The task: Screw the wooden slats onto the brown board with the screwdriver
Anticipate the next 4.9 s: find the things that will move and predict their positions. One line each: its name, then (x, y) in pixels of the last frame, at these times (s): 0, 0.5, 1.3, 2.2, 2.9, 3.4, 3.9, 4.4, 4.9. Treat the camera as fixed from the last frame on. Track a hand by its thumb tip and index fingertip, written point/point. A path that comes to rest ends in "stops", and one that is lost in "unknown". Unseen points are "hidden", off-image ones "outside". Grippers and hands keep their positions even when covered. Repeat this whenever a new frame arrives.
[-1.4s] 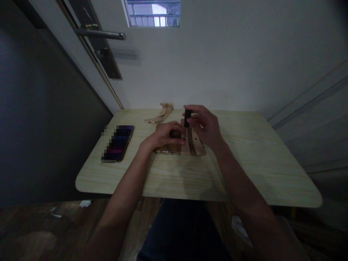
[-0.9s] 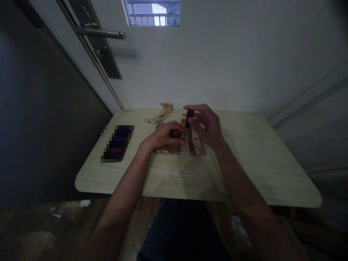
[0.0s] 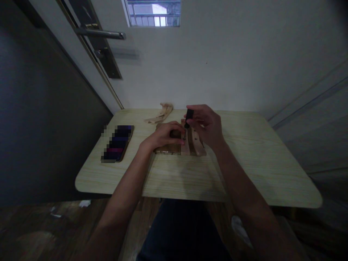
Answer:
right hand: (187, 122)/(188, 109) (189, 122)/(187, 110) (190, 118)/(183, 109) (186, 121)/(187, 112) (186, 121)/(187, 112) (190, 122)/(190, 112) (183, 123)/(190, 111) (186, 122)/(190, 112) (191, 120)/(193, 113)

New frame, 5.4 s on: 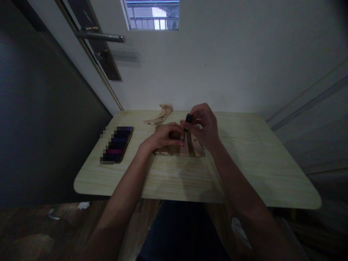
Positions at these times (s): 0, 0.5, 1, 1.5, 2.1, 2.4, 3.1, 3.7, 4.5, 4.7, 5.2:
right hand: (181, 125)/(191, 116) (188, 122)/(192, 113) (182, 121)/(184, 114) (187, 122)/(183, 113) (190, 122)/(185, 112) (186, 124)/(184, 112) (186, 123)/(189, 111) (185, 124)/(181, 114) (183, 124)/(187, 113) (186, 124)/(186, 115) (182, 126)/(187, 116)

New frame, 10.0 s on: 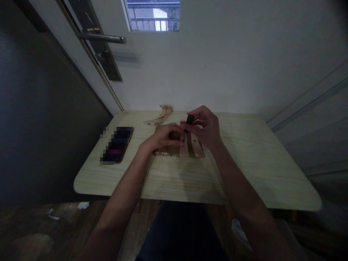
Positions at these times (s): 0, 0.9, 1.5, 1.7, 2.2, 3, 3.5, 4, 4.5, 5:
right hand: (183, 127)/(187, 117) (183, 123)/(189, 116) (184, 126)/(185, 113) (182, 127)/(185, 117) (187, 125)/(191, 115) (186, 125)/(180, 115) (185, 127)/(185, 118) (184, 126)/(180, 114) (184, 123)/(182, 114) (182, 125)/(188, 117)

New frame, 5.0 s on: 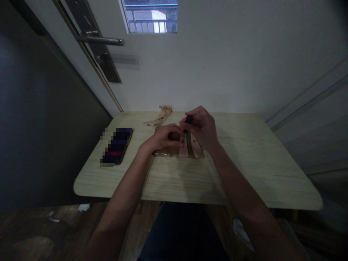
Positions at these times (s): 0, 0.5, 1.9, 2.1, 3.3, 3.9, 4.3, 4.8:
right hand: (181, 126)/(187, 117) (184, 127)/(177, 117) (185, 124)/(184, 119) (185, 124)/(182, 114) (182, 127)/(186, 115) (187, 125)/(181, 113) stops

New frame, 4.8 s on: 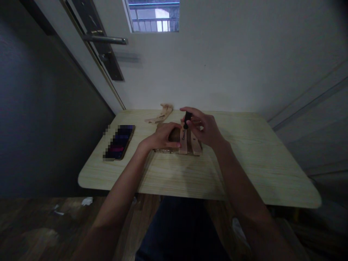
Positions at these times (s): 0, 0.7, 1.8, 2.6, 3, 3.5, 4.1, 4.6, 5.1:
right hand: (185, 122)/(180, 110) (183, 123)/(186, 113) (184, 125)/(188, 117) (181, 125)/(185, 116) (183, 122)/(183, 118) (178, 124)/(183, 118) (181, 125)/(183, 113) (183, 125)/(184, 117) (181, 126)/(188, 116)

